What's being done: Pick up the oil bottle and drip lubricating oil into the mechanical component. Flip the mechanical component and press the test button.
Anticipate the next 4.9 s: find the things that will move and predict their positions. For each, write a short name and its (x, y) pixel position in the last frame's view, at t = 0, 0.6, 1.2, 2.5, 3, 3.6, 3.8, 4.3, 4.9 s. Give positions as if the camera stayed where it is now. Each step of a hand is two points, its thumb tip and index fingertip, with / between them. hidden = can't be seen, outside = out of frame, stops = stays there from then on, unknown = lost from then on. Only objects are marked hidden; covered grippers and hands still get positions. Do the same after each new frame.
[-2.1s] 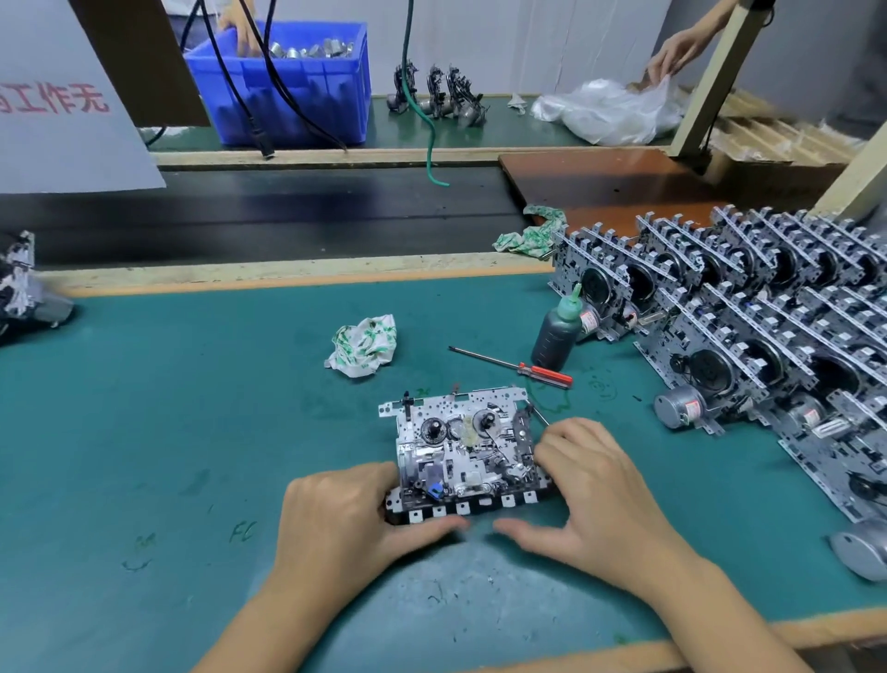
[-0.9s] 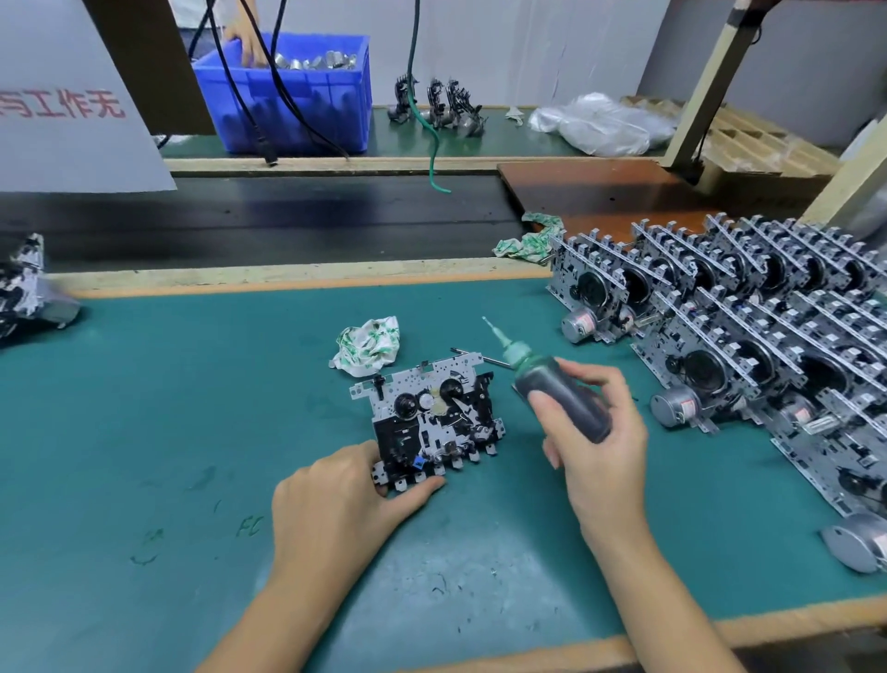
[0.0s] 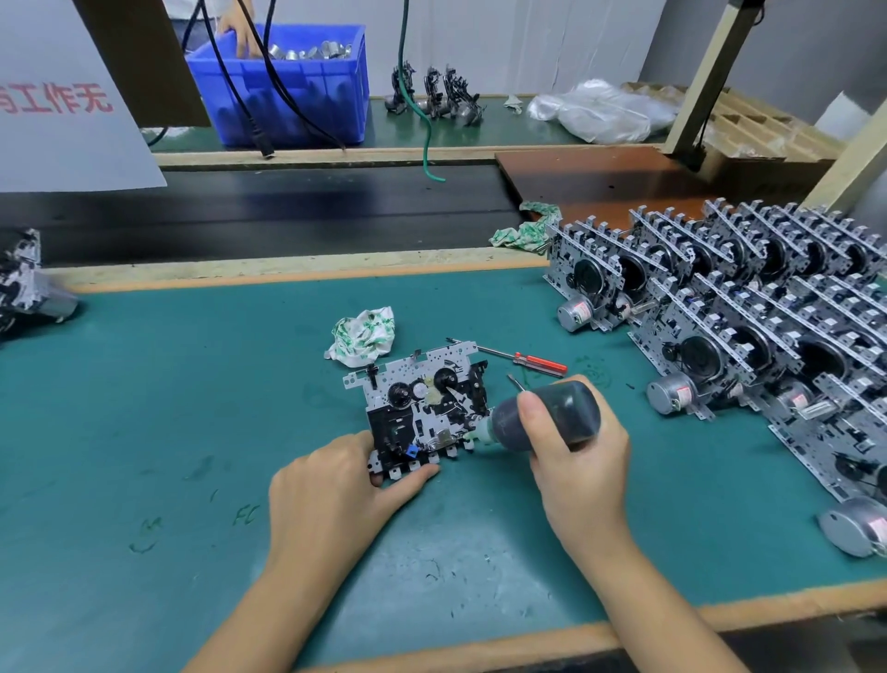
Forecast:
metal cassette mechanism with motor: (423, 409) (423, 410) (420, 408) (405, 404) (406, 405) (412, 409) (406, 451) (419, 469) (422, 471)
dark oil bottle with green nozzle: (541, 419) (537, 419) (616, 360) (577, 446) (562, 355) stops
left hand: (443, 465)/(380, 478) (440, 466)/(377, 474) (437, 457)/(357, 501) (411, 443)/(350, 492) (412, 446)/(352, 494) (390, 437)/(338, 509) (345, 388)/(309, 508) (384, 418)/(388, 406) (441, 445)/(448, 431)
right hand: (523, 395)/(538, 414) (522, 397)/(537, 414) (607, 343)/(620, 354) (599, 449)/(528, 425) (572, 339)/(617, 297) (469, 367)/(491, 408) (460, 409)/(488, 435) (427, 480)/(433, 434) (424, 488)/(438, 439)

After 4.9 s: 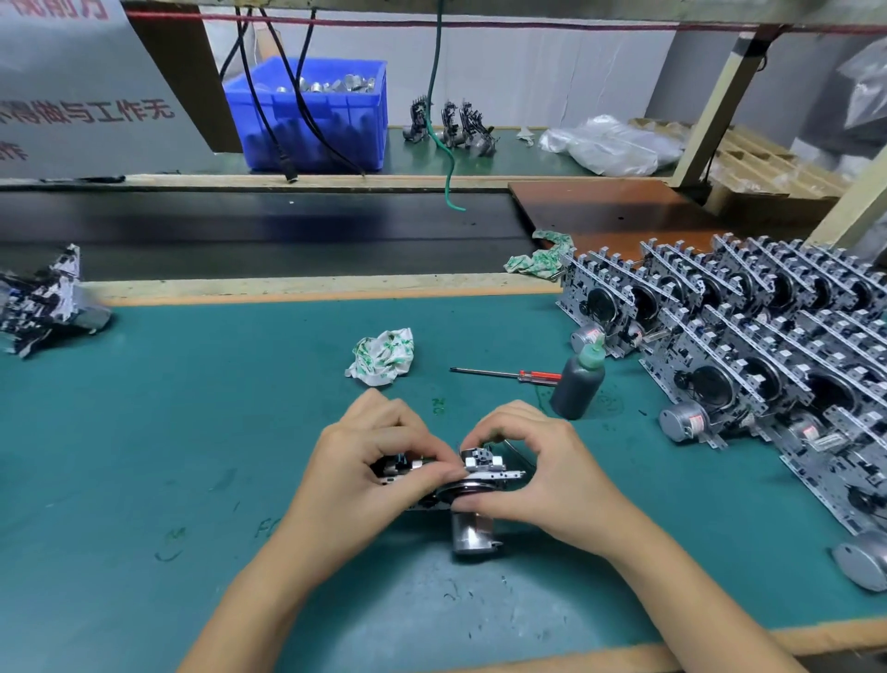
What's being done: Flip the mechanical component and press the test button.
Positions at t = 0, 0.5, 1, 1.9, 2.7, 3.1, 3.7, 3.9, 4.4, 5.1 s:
metal cassette mechanism with motor: (446, 488) (445, 489) (448, 489) (449, 488) (450, 489) (451, 489) (451, 488) (453, 482) (478, 306) (563, 312)
left hand: (466, 464)/(472, 450) (470, 461)/(476, 456) (469, 462)/(475, 450) (470, 458)/(473, 447) (462, 462)/(460, 441) (458, 463)/(461, 441) (460, 456)/(460, 440) (460, 448)/(456, 453) (496, 269)/(491, 259) (561, 357)/(538, 341)
right hand: (446, 506)/(461, 458) (499, 457)/(509, 465) (531, 436)/(522, 404) (534, 482)/(515, 488) (466, 502)/(470, 456) (465, 500)/(470, 458) (495, 510)/(491, 442) (485, 462)/(484, 448) (483, 287)/(520, 276) (564, 281)/(590, 295)

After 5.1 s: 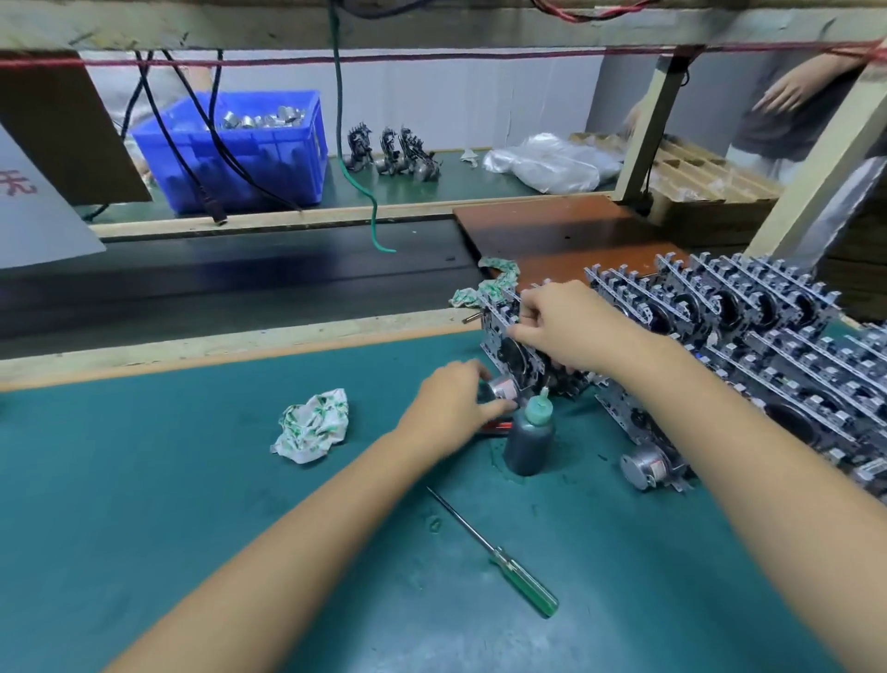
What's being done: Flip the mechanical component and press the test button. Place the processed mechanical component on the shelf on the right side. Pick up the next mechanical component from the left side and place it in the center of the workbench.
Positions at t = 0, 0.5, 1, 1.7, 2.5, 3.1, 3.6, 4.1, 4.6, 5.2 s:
metal cassette mechanism with motor: hidden hidden hidden outside (316, 502) (408, 535) (413, 533) (414, 539) (404, 544) (328, 500)
left hand: (513, 401)/(488, 383) (505, 373)/(484, 365) (372, 406)/(376, 417) outside (285, 524)/(288, 497) (408, 623)/(391, 467) (406, 616)/(398, 466) (412, 651)/(389, 461) (411, 631)/(368, 452) (239, 420)/(399, 422)
right hand: (506, 321)/(534, 334) (544, 297)/(555, 305) (338, 371)/(370, 385) outside (365, 539)/(359, 496) (450, 541)/(456, 546) (474, 504)/(475, 515) (469, 519)/(474, 479) (435, 594)/(398, 461) (392, 499)/(389, 499)

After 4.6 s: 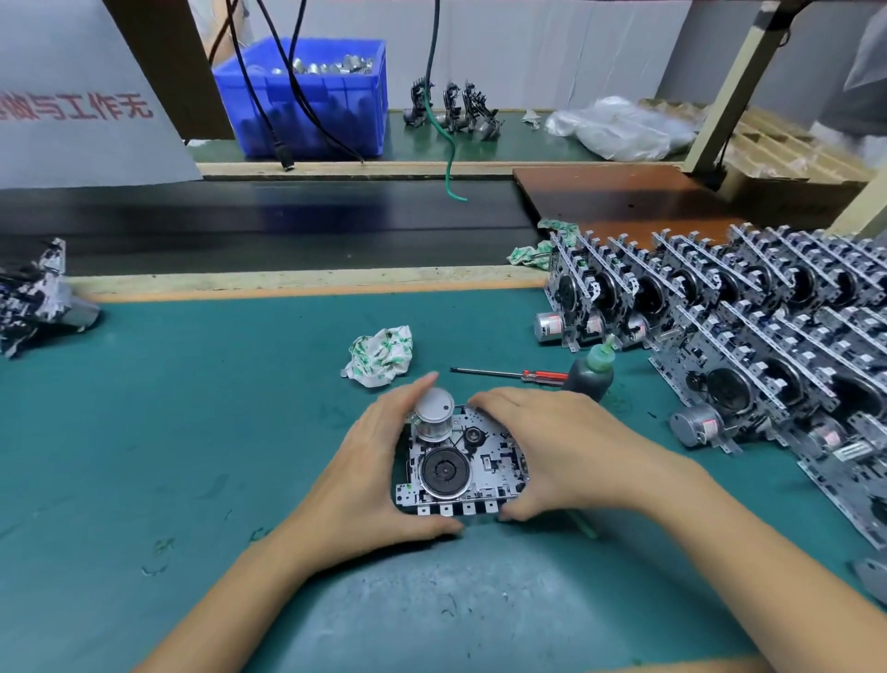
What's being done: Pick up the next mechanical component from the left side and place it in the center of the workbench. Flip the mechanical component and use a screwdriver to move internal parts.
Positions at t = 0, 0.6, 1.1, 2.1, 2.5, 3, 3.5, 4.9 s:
metal cassette mechanism with motor: (464, 461) (403, 412) (416, 414) (425, 424) (428, 426) (429, 425) (430, 424) (422, 413)
green-handled screwdriver: (579, 522) (579, 522) (565, 511) (538, 491) (544, 497) hidden hidden (530, 451)
left hand: (469, 531)/(442, 373) (335, 330)/(466, 355) (371, 346)/(463, 380) (397, 356)/(470, 393) (399, 354)/(470, 390) (403, 355)/(467, 390) (405, 356)/(467, 387) (392, 360)/(465, 377)
right hand: (486, 509)/(459, 393) (463, 414)/(458, 417) (498, 391)/(510, 406) (459, 423)/(487, 493) (467, 424)/(494, 488) (464, 421)/(499, 489) (461, 422)/(518, 483) (547, 394)/(597, 358)

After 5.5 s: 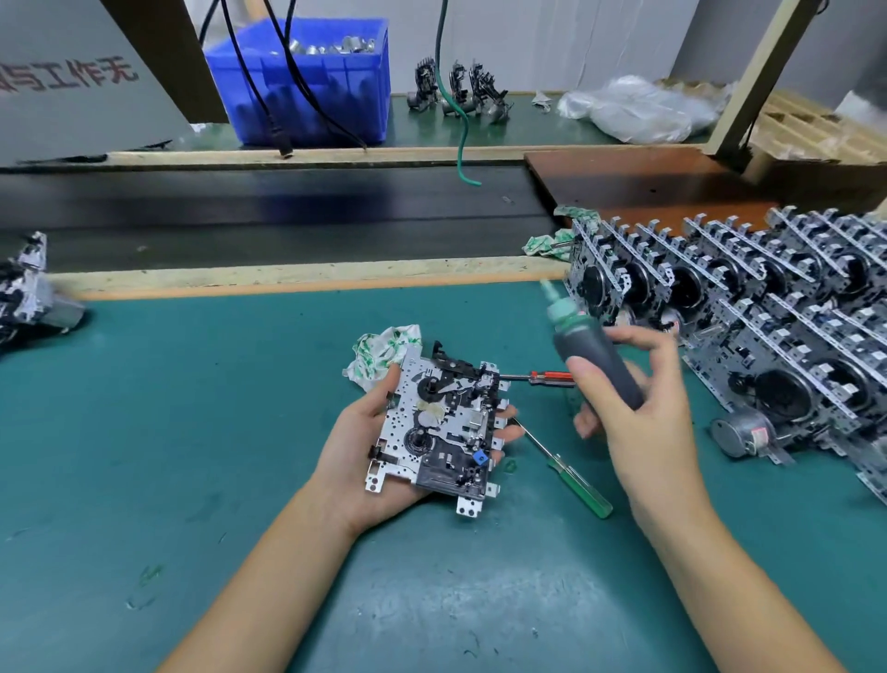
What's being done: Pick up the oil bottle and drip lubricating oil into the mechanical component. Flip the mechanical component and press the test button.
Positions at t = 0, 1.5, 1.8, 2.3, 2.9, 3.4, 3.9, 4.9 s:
metal cassette mechanism with motor: (439, 430) (440, 430) (442, 429) (447, 437) (444, 475) (474, 465) (477, 449) (481, 440)
dark oil bottle with green nozzle: (593, 357) (600, 387) (622, 364) (587, 380) (598, 381) stops
left hand: (415, 363)/(494, 391) (419, 364)/(496, 392) (417, 363)/(496, 393) (400, 344)/(511, 399) (422, 370)/(516, 436) (368, 334)/(440, 428) (481, 523)/(396, 521) (484, 538)/(396, 512)
right hand: (568, 361)/(596, 334) (613, 346)/(595, 372) (637, 341)/(608, 344) (554, 397)/(581, 359) (539, 474)/(508, 399) (520, 517)/(560, 479) (513, 494)/(562, 483) (504, 505)/(564, 488)

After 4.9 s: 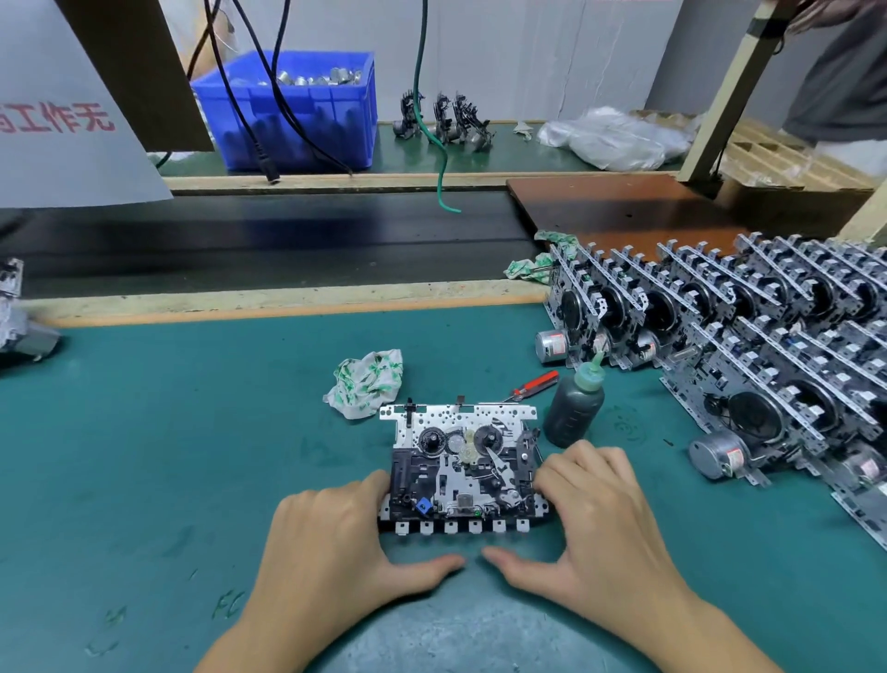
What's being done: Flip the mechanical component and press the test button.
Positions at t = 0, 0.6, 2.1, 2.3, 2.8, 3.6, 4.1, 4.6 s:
metal cassette mechanism with motor: (462, 466) (461, 472) (459, 481) (460, 491) (450, 505) (468, 504) (473, 506) (479, 506)
left hand: (463, 569)/(374, 543) (453, 540)/(367, 555) (459, 548)/(373, 545) (455, 550)/(384, 537) (366, 477)/(355, 549) (453, 470)/(430, 452) (473, 455)/(470, 455) (464, 449)/(463, 447)
right hand: (484, 533)/(545, 514) (487, 539)/(552, 516) (493, 536)/(553, 531) (505, 529)/(554, 530) (529, 493)/(563, 568) (510, 498)/(514, 436) (494, 513)/(503, 425) (474, 519)/(480, 472)

